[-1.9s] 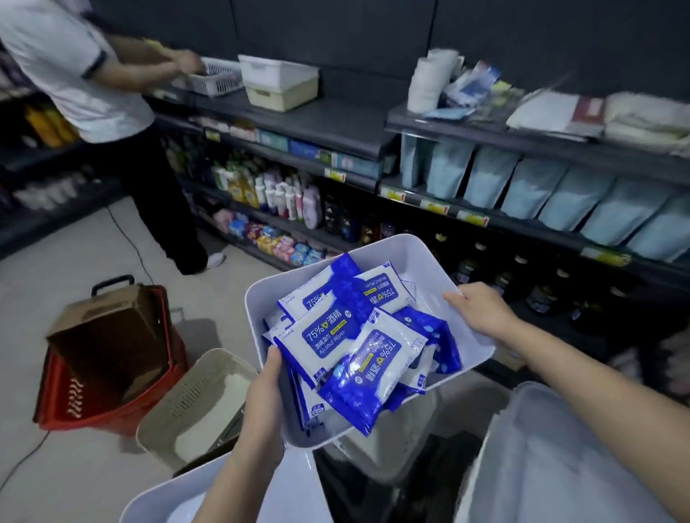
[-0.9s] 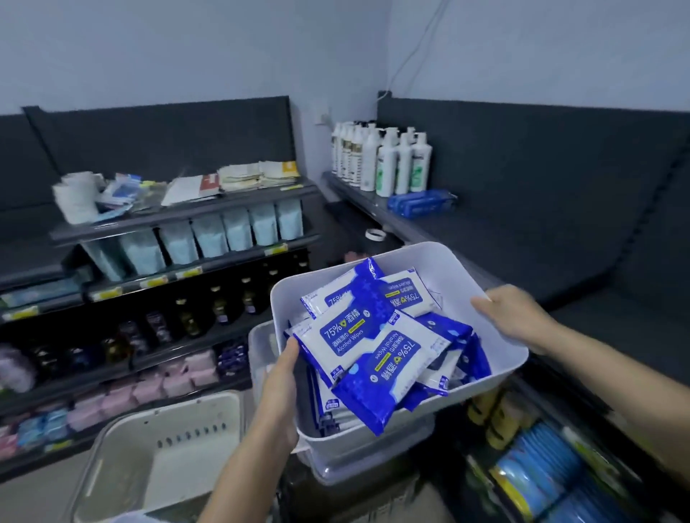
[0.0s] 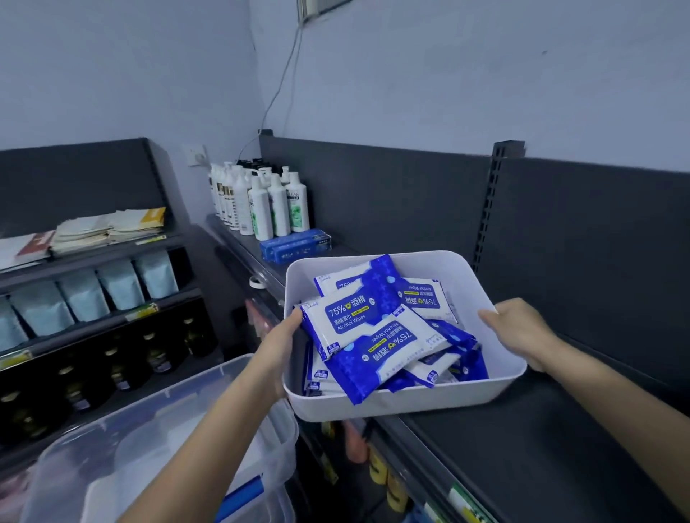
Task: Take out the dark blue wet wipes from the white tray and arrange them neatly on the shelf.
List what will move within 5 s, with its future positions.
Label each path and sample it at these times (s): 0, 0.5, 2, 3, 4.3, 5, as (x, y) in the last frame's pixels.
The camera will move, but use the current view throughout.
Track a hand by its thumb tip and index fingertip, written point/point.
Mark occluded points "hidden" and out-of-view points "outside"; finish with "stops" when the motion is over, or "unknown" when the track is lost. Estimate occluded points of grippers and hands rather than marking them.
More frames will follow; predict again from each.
white plastic tray: (401, 340) (383, 315) (368, 315) stops
stack of dark blue wet wipe packs: (369, 330) (369, 330) (369, 310) (384, 306) (559, 394) (552, 456)
left hand: (306, 309)/(322, 325) (311, 277)/(315, 304) (346, 290)/(333, 269) (361, 279)/(350, 265) (546, 369)/(525, 346) (567, 427)/(518, 418)
right hand: (487, 313)/(505, 321) (454, 296)/(461, 301) (369, 299)/(377, 299) (381, 286)/(399, 290) (599, 380)/(615, 377) (624, 441)/(640, 440)

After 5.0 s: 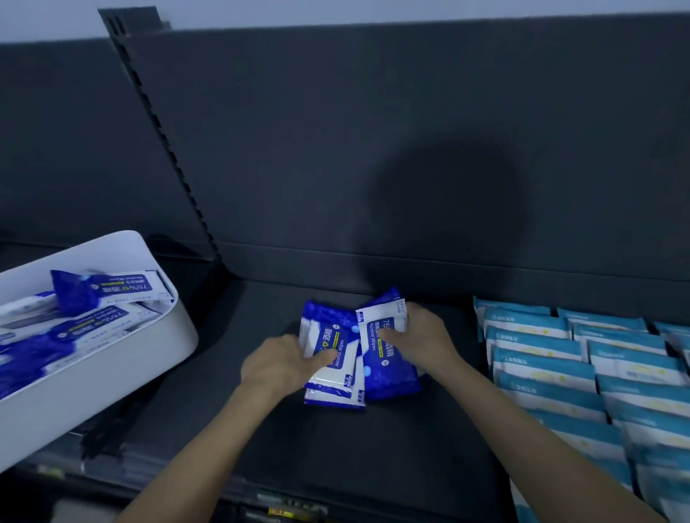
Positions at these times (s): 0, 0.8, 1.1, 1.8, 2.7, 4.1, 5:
stack of dark blue wet wipe packs: (350, 353) (324, 365) (309, 362) (291, 363) (270, 350) (305, 343) (308, 340)
pair of dark blue wet wipe packs: hidden (382, 326) (401, 331) stops
left hand: (337, 347)/(299, 364) (295, 334)/(294, 323) (272, 324)/(261, 316) (251, 338)/(253, 340) (249, 354)/(230, 334) (303, 373)/(285, 326) (304, 368)/(289, 313)
right hand: (379, 329)/(389, 317) (379, 353)/(386, 338) (336, 376)/(339, 353) (317, 385)/(342, 371) (283, 399)/(317, 373) (322, 366)/(322, 316) (305, 363)/(337, 312)

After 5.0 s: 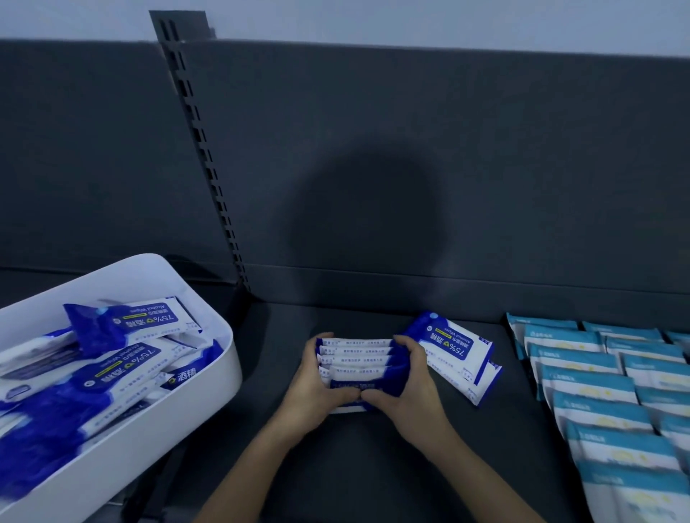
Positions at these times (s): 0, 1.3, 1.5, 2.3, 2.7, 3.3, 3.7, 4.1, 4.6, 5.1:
stack of dark blue wet wipe packs: (361, 369) (296, 318) (292, 324) (296, 339) (291, 344) stops
pair of dark blue wet wipe packs: (455, 354) (455, 354) (455, 354) (455, 354) (455, 354) (440, 353) (438, 374) (417, 359) (353, 394) (295, 419)
left hand: (358, 400)/(335, 339) (297, 321)/(271, 296) (286, 313)/(268, 304) (305, 346)/(294, 302) (313, 368)/(299, 315) (350, 357)/(343, 324) (397, 387)/(382, 352) (368, 365)/(373, 357) (334, 391)/(315, 359) (263, 404)/(258, 373)
right hand: (362, 394)/(391, 337) (305, 328)/(321, 304) (299, 330)/(314, 304) (327, 331)/(326, 309) (333, 319)/(333, 308) (426, 349)/(449, 335) (426, 353)/(435, 355) (433, 359)/(429, 349) (385, 381)/(404, 352) (317, 390)/(322, 376)

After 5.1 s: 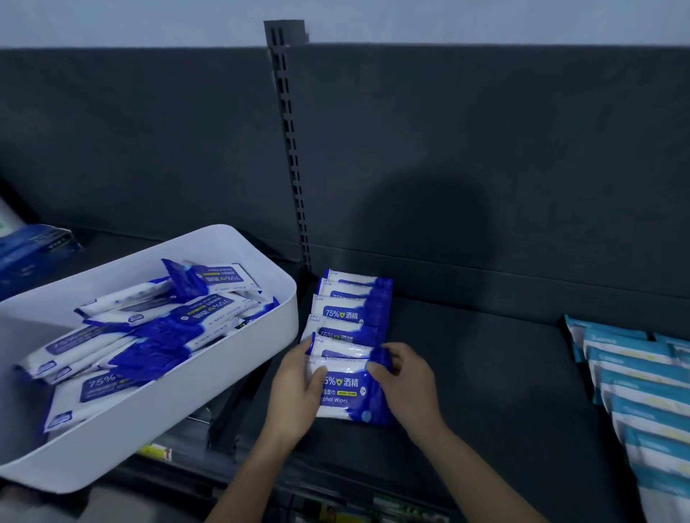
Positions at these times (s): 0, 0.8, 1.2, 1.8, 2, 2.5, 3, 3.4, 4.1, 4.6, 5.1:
stack of dark blue wet wipe packs: (349, 318) (347, 345) (347, 343) (349, 341) (349, 341) (350, 340) (342, 352) stops
pair of dark blue wet wipe packs: (348, 383) (346, 392) (344, 389) (347, 386) (347, 386) (347, 387) (331, 382) stops
bunch of dark blue wet wipe packs: hidden hidden hidden hidden hidden (186, 303) (186, 303) (159, 313) (149, 304) (156, 297) (156, 252)
left hand: (321, 365)/(320, 336) (346, 386)/(320, 338) (341, 377)/(309, 336) (348, 356)/(327, 325) (340, 359)/(324, 325) (326, 342)/(319, 319) (129, 300)/(120, 277) (136, 345)/(116, 283) (116, 319)/(127, 292) (121, 320)/(132, 278) (96, 273)/(112, 234)
right hand: (370, 360)/(375, 348) (373, 346)/(377, 350) (373, 345)/(380, 334) (364, 341)/(365, 325) (370, 350)/(370, 338) (357, 312)/(353, 290) (229, 289)/(217, 278) (212, 347)/(171, 270) (195, 311)/(155, 267) (197, 292)/(171, 268) (205, 253)/(173, 231)

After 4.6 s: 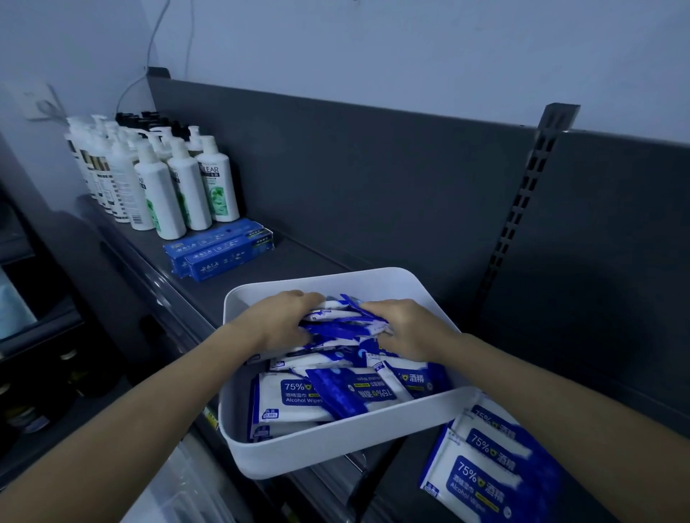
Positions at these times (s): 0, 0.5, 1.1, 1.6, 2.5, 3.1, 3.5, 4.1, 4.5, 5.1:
bunch of dark blue wet wipe packs: (340, 321) (365, 287) (556, 305) outside outside outside outside outside (634, 520) (632, 508)
left hand: (310, 332)/(325, 297) (316, 290)/(337, 261) (472, 289)/(508, 257) outside outside outside outside/(669, 434) outside (619, 521)/(616, 501) (629, 497)/(605, 463)
right hand: (377, 331)/(359, 300) (408, 303)/(388, 274) (597, 339)/(589, 292) outside outside outside outside outside outside outside

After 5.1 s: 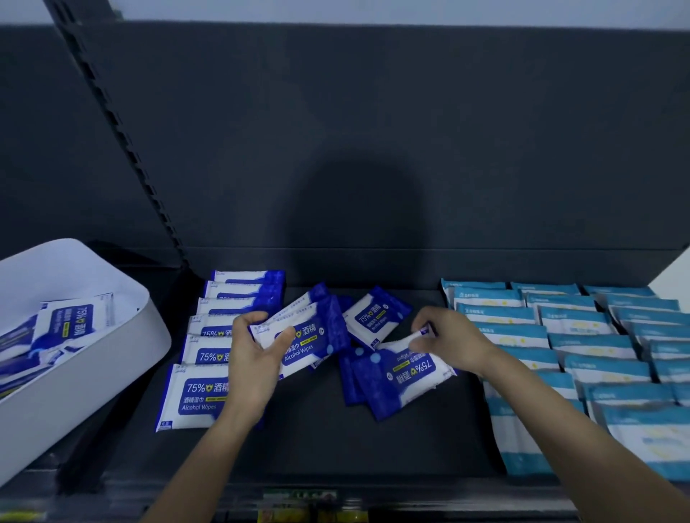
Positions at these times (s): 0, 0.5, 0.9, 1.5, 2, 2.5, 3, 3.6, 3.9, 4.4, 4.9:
bunch of dark blue wet wipe packs: (300, 332) (262, 310) (234, 308) (226, 314) (271, 303) (340, 327) (355, 319) (384, 301) (394, 304) (398, 310) (402, 320)
two dark blue wet wipe packs: (399, 375) (401, 387) (401, 387) (401, 387) (401, 387) (401, 387) (401, 387) (401, 387) (401, 387) (401, 387) (404, 411)
left hand: (292, 326)/(271, 314) (252, 306)/(227, 298) (225, 309)/(200, 304) (217, 314)/(195, 310) (265, 302)/(245, 292) (346, 360)/(316, 301) (335, 341)/(332, 304) (375, 326)/(358, 280) (391, 328)/(374, 282) (395, 323)/(384, 286) (370, 354)/(355, 342)
right hand: (409, 344)/(412, 332) (370, 342)/(345, 289) (343, 317)/(344, 305) (342, 353)/(326, 323) (365, 371)/(352, 344) (358, 342)/(351, 287) (374, 342)/(392, 274) (397, 319)/(408, 290) (403, 317)/(417, 276) (405, 321)/(418, 292) (416, 412)/(400, 365)

